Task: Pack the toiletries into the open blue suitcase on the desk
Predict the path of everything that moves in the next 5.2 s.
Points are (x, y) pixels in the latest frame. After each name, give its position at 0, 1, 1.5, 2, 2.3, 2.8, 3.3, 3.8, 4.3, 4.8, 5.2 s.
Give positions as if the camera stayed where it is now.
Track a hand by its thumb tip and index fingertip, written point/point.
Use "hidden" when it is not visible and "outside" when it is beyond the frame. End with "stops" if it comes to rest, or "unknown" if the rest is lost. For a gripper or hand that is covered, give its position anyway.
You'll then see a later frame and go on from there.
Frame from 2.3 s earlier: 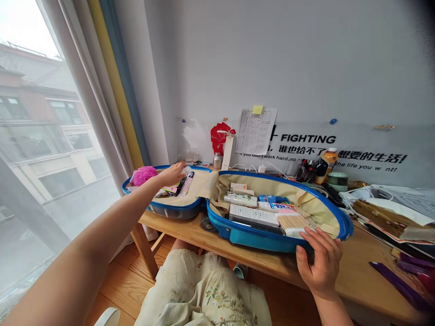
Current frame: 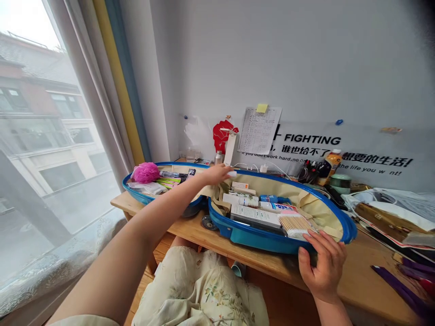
small clear bottle: hidden hidden hidden hidden (170, 170) (219, 159) (243, 186) (242, 187) hidden hidden hidden
small white tube: (230, 173) (234, 199) stops
left hand: (227, 176)/(230, 171) (237, 183)/(244, 181) (179, 176)/(178, 170) unknown

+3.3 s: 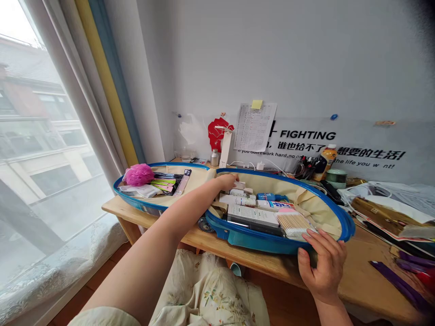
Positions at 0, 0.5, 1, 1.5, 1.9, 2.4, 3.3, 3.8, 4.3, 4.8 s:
pink and green tube: hidden hidden hidden hidden hidden hidden (252, 202) (257, 208) (262, 214) (253, 213)
left hand: (234, 186)/(237, 181) (232, 186)/(237, 184) (226, 171)/(231, 171) (164, 174)/(169, 175) (166, 182)/(169, 179) (167, 181)/(168, 181) (242, 190)/(246, 191) unknown

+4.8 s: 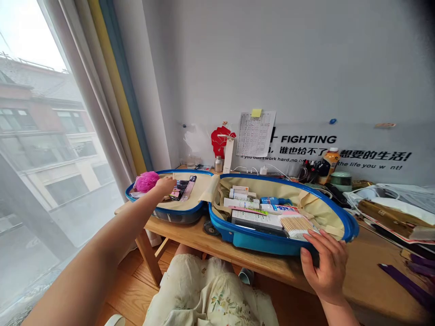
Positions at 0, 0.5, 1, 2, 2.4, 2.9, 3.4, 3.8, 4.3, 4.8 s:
lime green tube: (167, 191) (166, 190) (227, 181) (257, 218) (252, 216) (245, 213) stops
lime green tube: hidden hidden hidden hidden hidden hidden hidden (170, 188) (187, 168) (258, 206)
left hand: (173, 188)/(177, 185) (172, 192)/(171, 187) (221, 183)/(222, 179) (250, 220)/(251, 204) (251, 216)/(250, 207) (194, 182)/(197, 178) (172, 199)/(174, 190) (169, 197)/(173, 191) (184, 175)/(188, 170) (257, 208)/(263, 202)

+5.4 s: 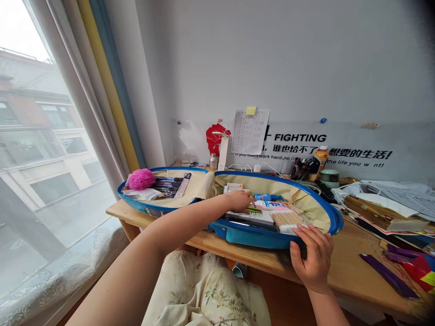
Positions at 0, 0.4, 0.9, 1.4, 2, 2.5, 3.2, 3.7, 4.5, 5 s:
pink bath pouf: (141, 179) (141, 179) (132, 179) (182, 177) (255, 174) (276, 195) stops
white plastic packet: (143, 194) (143, 194) (143, 194) (143, 194) (143, 194) (143, 194) (145, 195) (142, 190) (249, 172) (256, 199)
lime green tube: (252, 206) (238, 205) stops
left hand: (249, 214)/(255, 202) (232, 185)/(239, 181) (155, 171)/(154, 165) unknown

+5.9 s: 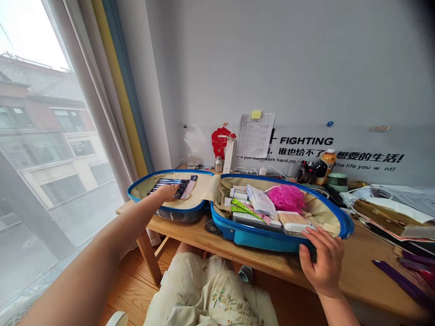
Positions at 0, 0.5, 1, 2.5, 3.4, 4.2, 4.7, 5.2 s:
open blue suitcase: (240, 208) (240, 208) (240, 208) (235, 209) (249, 211) (267, 214) stops
toothbrush multipack: (175, 188) (184, 167) (247, 192) (240, 200) (240, 200) (290, 208) (290, 207) (298, 183)
left hand: (175, 200)/(180, 187) (176, 177)/(179, 170) (228, 189)/(243, 190) (173, 207)/(176, 205) (202, 217)/(204, 219) (188, 212)/(194, 205) (178, 209)/(183, 202) (178, 209)/(184, 203)
right hand: (302, 242)/(301, 234) (302, 242)/(300, 233) (302, 242)/(300, 233) (293, 240)/(293, 229) (322, 246)/(321, 243) (299, 205)/(311, 208) (297, 199)/(308, 205) (311, 171)/(313, 169)

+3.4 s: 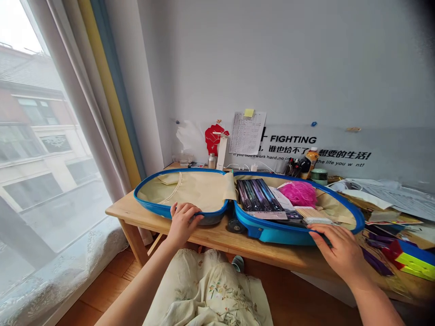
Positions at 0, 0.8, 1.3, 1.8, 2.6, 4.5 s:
open blue suitcase: (243, 205) (261, 207) stops
toothbrush multipack: (258, 198) (280, 201) (280, 200) (287, 177) (196, 186) (195, 186)
white plastic packet: (282, 199) (282, 199) (282, 199) (282, 199) (282, 199) (261, 171)
left hand: (199, 212)/(201, 214) (185, 208)/(190, 201) (175, 206)/(179, 198) stops
right hand: (309, 233)/(308, 230) (288, 198)/(298, 200) (286, 193)/(296, 197) (299, 167)/(300, 165) (196, 179)/(197, 175) (261, 171)/(265, 161)

